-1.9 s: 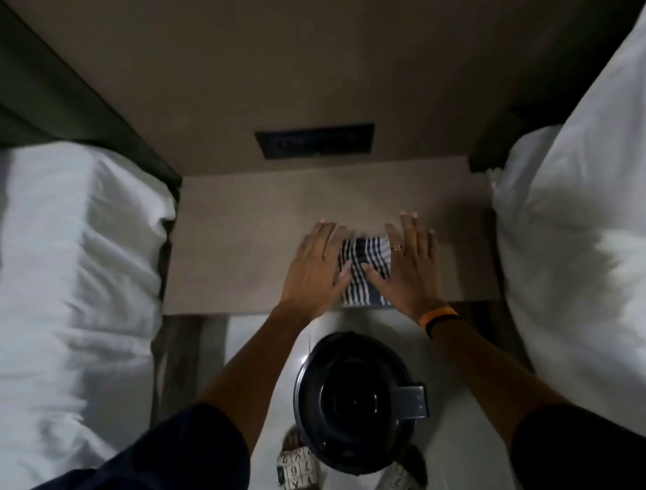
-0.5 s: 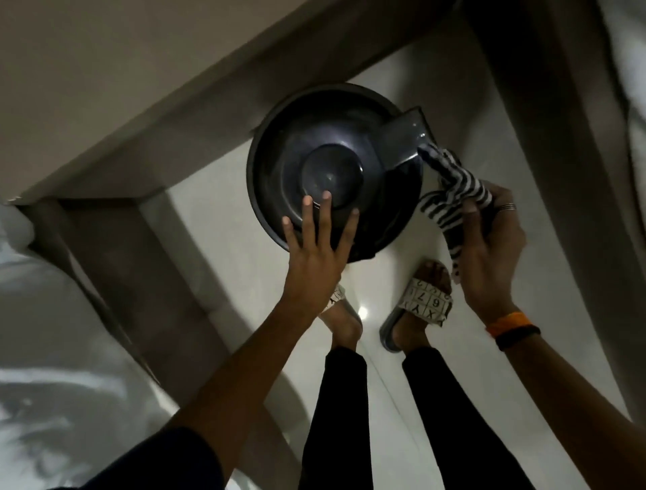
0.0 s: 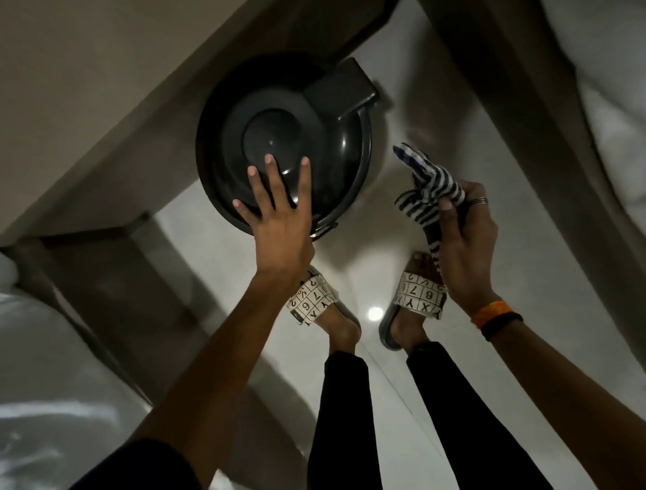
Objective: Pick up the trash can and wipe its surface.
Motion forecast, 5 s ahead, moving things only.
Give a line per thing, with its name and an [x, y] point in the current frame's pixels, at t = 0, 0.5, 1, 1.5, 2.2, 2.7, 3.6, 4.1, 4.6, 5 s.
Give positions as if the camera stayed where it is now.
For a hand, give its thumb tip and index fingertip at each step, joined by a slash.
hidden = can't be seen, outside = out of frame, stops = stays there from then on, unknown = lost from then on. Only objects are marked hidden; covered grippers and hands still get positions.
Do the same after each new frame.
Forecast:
black-and-white striped cloth: [430, 194] [336, 219] [345, 228] [319, 200] [398, 246] [395, 240] [388, 186] [415, 194] [375, 192] [393, 233]
dark pedal trash can with lid: [286, 147] [359, 253] [327, 219] [318, 220] [335, 248] [350, 239] [354, 206] [363, 212] [355, 214] [356, 215]
left hand: [301, 230]/[297, 163] [306, 249]/[289, 230] [293, 259]/[265, 223] [296, 292]/[253, 250] [323, 286]/[265, 259] [291, 219]/[275, 198] [305, 251]/[277, 186] [320, 225]/[285, 182] [309, 218]/[289, 185] [308, 216]/[285, 196]
right hand: [446, 197]/[443, 190] [331, 218]/[331, 215] [334, 246]/[333, 209] [305, 209]/[295, 181] [389, 245]/[388, 226] [381, 247]/[389, 221] [373, 199]/[372, 179] [394, 204]/[398, 184] [369, 197]/[366, 178] [372, 264]/[377, 232]

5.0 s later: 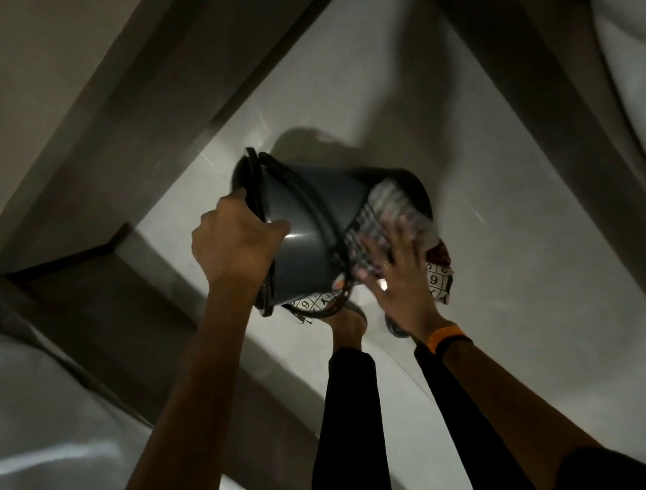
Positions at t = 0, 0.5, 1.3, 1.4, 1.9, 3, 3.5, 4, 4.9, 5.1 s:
black-and-white striped cloth: [386, 224] [388, 182] [367, 127] [328, 146] [340, 180] [379, 176] [379, 173] [392, 103] [345, 178] [422, 129]
dark pedal trash can with lid: [327, 230] [324, 239] [301, 176] [303, 180] [346, 189] [297, 208] [317, 197] [309, 168] [317, 152] [311, 162]
left hand: [284, 224]/[255, 202] [294, 283]/[246, 224] [302, 233]/[252, 154] [283, 222]/[236, 154] [289, 230]/[271, 209] [252, 203]/[226, 185] [262, 208]/[239, 203] [316, 229]/[259, 161] [287, 184]/[235, 138] [284, 193]/[227, 143]
right hand: [365, 263]/[367, 226] [373, 203]/[370, 175] [354, 143]/[358, 117] [308, 184]/[312, 150] [319, 226]/[318, 194] [366, 200]/[367, 166] [361, 209]/[358, 175] [382, 115]/[385, 83] [322, 230]/[318, 191] [405, 146]/[423, 125]

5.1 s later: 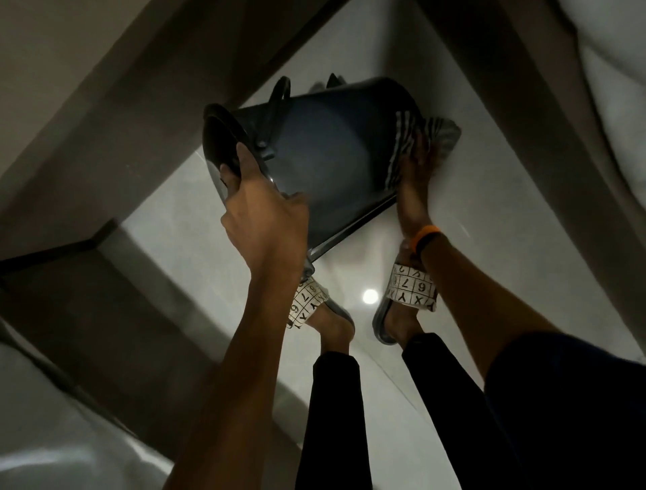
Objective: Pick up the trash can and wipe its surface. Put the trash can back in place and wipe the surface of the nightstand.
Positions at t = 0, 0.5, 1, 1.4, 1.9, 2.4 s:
black-and-white striped cloth: [419, 141] [348, 203] [445, 140] [410, 169] [403, 200] outside
dark pedal trash can with lid: [318, 164] [289, 162] [274, 185] [307, 232] [303, 245] [278, 255]
left hand: [285, 194]/[232, 141] [307, 223]/[268, 149] [280, 279]/[289, 234] [258, 298]/[308, 248] [245, 300]/[307, 261] [118, 111]/[25, 33]
right hand: [403, 156]/[420, 138] [346, 201]/[359, 189] [455, 138]/[450, 115] [414, 176]/[398, 162] [408, 197]/[395, 193] outside

